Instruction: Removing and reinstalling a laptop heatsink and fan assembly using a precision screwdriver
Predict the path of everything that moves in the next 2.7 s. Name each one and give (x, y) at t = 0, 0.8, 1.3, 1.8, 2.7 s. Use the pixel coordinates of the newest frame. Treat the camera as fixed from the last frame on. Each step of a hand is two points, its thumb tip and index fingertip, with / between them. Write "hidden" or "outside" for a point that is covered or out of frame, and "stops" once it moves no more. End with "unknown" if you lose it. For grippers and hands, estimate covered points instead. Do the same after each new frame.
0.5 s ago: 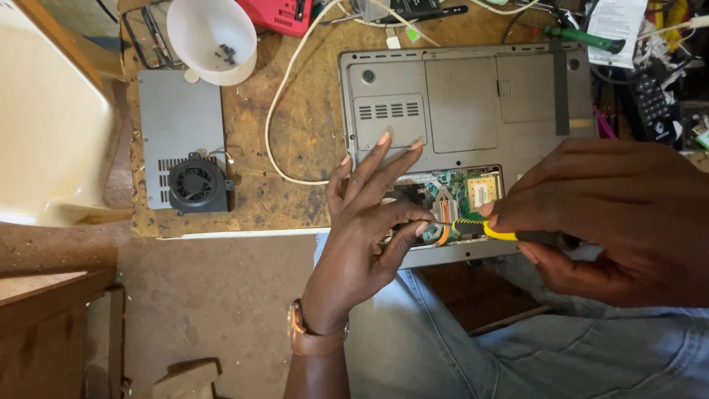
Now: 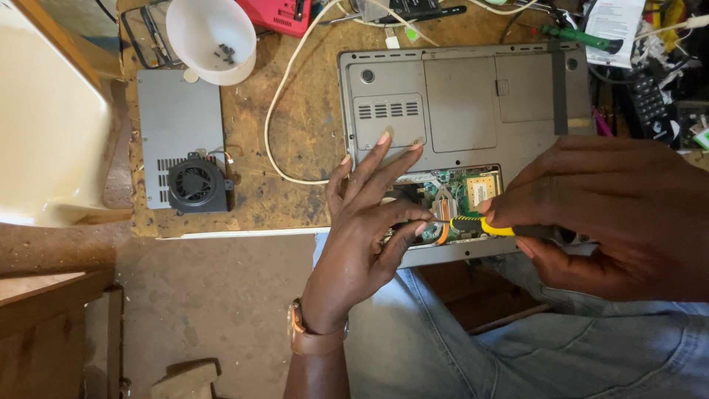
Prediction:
yellow and black precision screwdriver: (502, 231) (503, 231) (504, 231) outside outside
left hand: (427, 222)/(435, 228) (430, 226)/(438, 226) (433, 227)/(426, 233) (447, 230)/(449, 228) (448, 228)/(447, 235)
right hand: (519, 244)/(489, 218) (526, 245)/(489, 215) (528, 234)/(504, 215) outside outside

